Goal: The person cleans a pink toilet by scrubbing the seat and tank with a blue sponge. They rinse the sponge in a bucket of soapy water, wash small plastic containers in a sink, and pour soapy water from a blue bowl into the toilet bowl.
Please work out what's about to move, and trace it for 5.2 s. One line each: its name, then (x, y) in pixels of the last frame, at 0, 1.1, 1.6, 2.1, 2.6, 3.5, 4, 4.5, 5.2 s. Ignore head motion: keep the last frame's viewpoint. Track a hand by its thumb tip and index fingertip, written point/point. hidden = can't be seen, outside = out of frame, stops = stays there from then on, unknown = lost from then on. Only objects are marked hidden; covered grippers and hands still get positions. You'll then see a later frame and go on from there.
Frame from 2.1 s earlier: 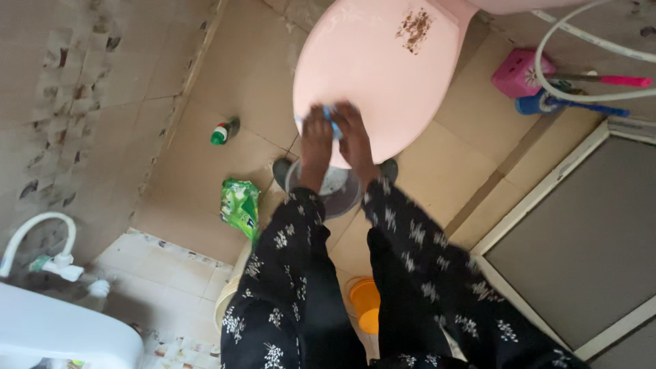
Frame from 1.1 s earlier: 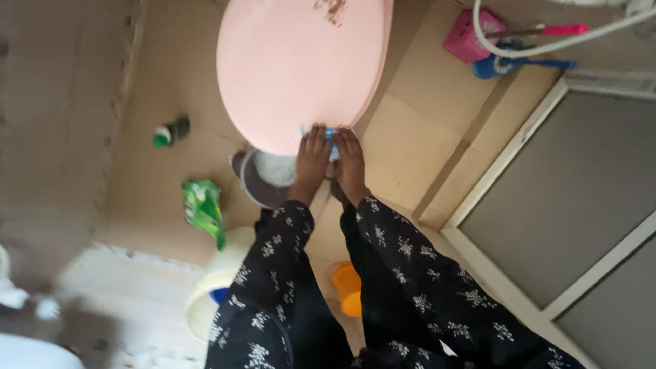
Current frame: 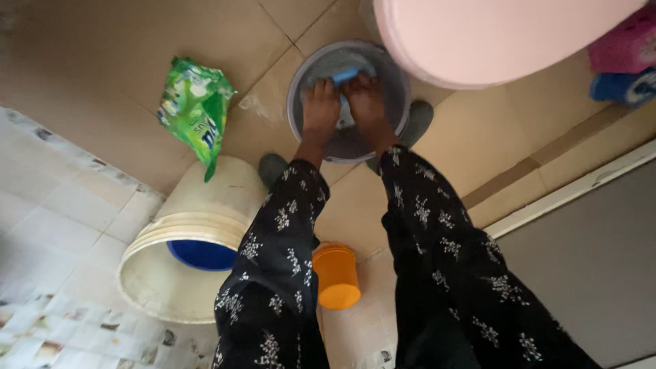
blue scrub brush: (343, 88) (459, 44) outside outside (439, 47) outside (391, 35) (406, 20) outside
left hand: (334, 100)/(332, 89) (433, 58)/(435, 48) (470, 4)/outside outside (421, 57)/(434, 39) outside (372, 57)/(391, 35) (375, 47)/(400, 14) (397, 27)/outside
right hand: (349, 94)/(345, 88) (457, 79)/(463, 62) (480, 18)/outside (499, 6)/outside (428, 79)/(450, 50) outside (375, 76)/(398, 38) (396, 54)/(414, 17) (410, 35)/outside

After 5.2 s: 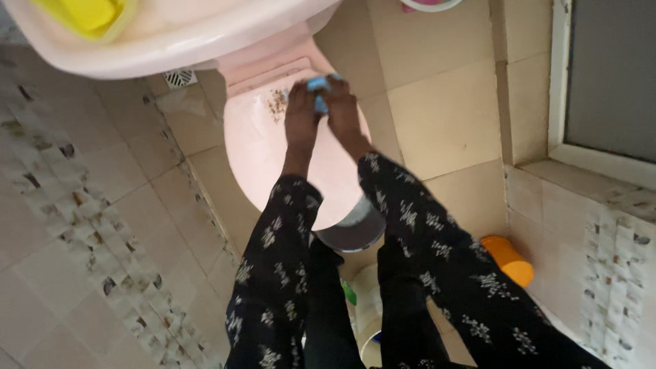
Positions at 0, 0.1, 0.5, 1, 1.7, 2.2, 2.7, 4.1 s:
blue scrub brush: (319, 90) (314, 101) (311, 52) (314, 55) outside (357, 34) (329, 124) (262, 267)
left hand: (320, 113)/(313, 88) (313, 125)/(306, 102) (311, 79)/(305, 53) (325, 77)/(309, 59) (325, 14)/outside (362, 42)/(360, 27) (329, 139)/(329, 124) (305, 247)/(257, 221)
right hand: (333, 107)/(319, 90) (326, 119)/(315, 103) (321, 65)/(312, 54) (336, 74)/(315, 61) outside (363, 52)/(362, 29) (341, 136)/(336, 122) (312, 240)/(314, 210)

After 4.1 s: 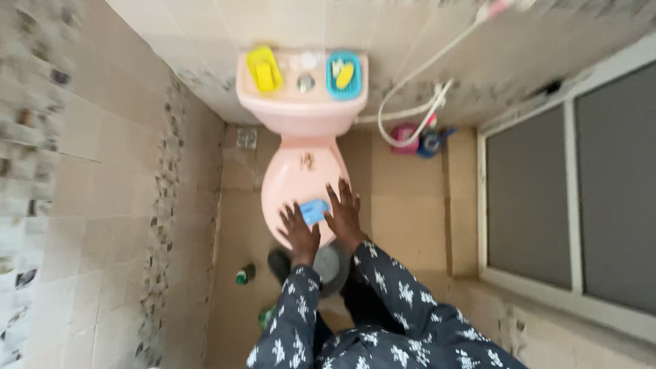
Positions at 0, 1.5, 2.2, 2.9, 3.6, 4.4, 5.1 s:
blue soap dish with soap: (343, 75) (343, 75) (321, 65) (313, 79) (226, 304) outside outside
left hand: (319, 222)/(295, 200) (344, 139)/(316, 112) (323, 84)/(292, 77) (328, 93)/(296, 95) (252, 295)/(232, 303) (245, 363)/outside outside
right hand: (324, 212)/(328, 183) (337, 138)/(340, 101) (326, 81)/(332, 61) (331, 69)/(332, 70) (239, 255)/(240, 246) outside outside

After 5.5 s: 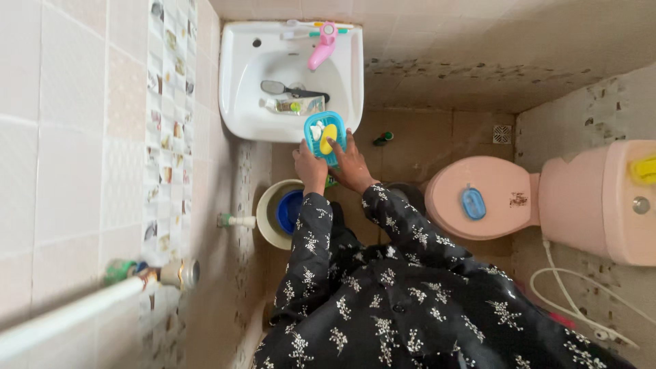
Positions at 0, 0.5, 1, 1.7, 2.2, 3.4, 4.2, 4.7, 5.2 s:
blue soap dish with soap: (325, 136) (318, 104) (309, 102) (304, 86) stops
yellow soap dish with soap: (644, 170) (644, 170) (644, 170) (644, 170) (644, 170) (644, 170) outside outside outside
left hand: (315, 157)/(302, 139) (309, 121)/(298, 103) (315, 117)/(296, 98) (449, 208)/(468, 167) (505, 282)/(537, 256) (643, 273)/outside (637, 188)/(648, 167) outside/(655, 159) outside/(654, 169)
right hand: (328, 167)/(329, 137) (316, 130)/(322, 110) (316, 119)/(321, 101) (457, 210)/(485, 186) (510, 280)/(549, 270) (622, 272)/(655, 263) (655, 198)/outside outside outside

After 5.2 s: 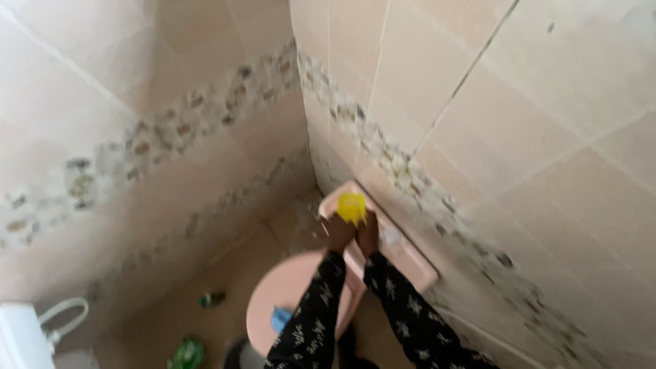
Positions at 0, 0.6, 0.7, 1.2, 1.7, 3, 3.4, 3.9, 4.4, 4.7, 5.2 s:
yellow soap dish with soap: (351, 208) (268, 311) (246, 339) outside outside outside outside outside stops
left hand: (355, 218)/(344, 212) (276, 327)/(263, 320) (252, 365)/(241, 358) outside outside outside outside outside outside outside outside
right hand: (359, 215)/(364, 203) (282, 315)/(291, 300) (260, 348)/(267, 330) outside outside outside outside/(56, 366) outside outside outside outside

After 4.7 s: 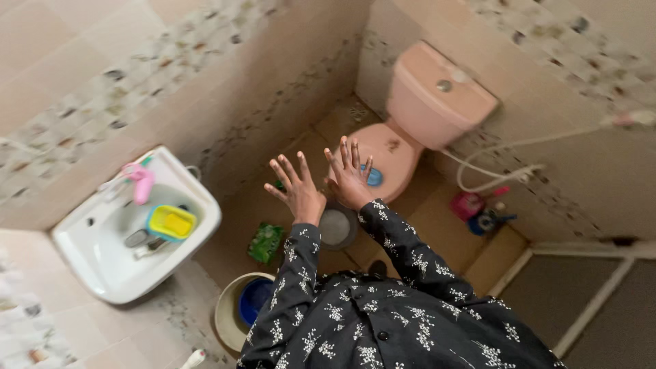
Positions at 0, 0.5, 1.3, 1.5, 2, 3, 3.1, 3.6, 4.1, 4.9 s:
clear plastic bottle: (460, 76) (460, 76) (460, 76) (460, 76) (460, 76) (460, 76) (460, 76) (460, 76) (461, 77) (436, 88)
small clear plastic cap: (444, 63) (444, 63) (444, 63) (444, 63) (444, 63) (444, 63) (444, 63) (444, 63) (444, 63) (423, 105)
left hand: (318, 189)/(299, 152) (431, 209)/(428, 172) (440, 181)/(442, 144) (456, 168)/(458, 132) (506, 133)/(497, 105) (508, 60)/(494, 47) (502, 59)/(486, 49) (489, 62)/(480, 57) (494, 66)/(489, 70) (475, 72)/(465, 78)
right hand: (327, 183)/(327, 151) (431, 208)/(439, 172) (439, 176)/(451, 143) (456, 159)/(466, 127) (501, 130)/(498, 102) (502, 68)/(494, 46) (499, 65)/(491, 46) (506, 48)/(501, 41) (493, 48)/(487, 34) (474, 65)/(473, 53)

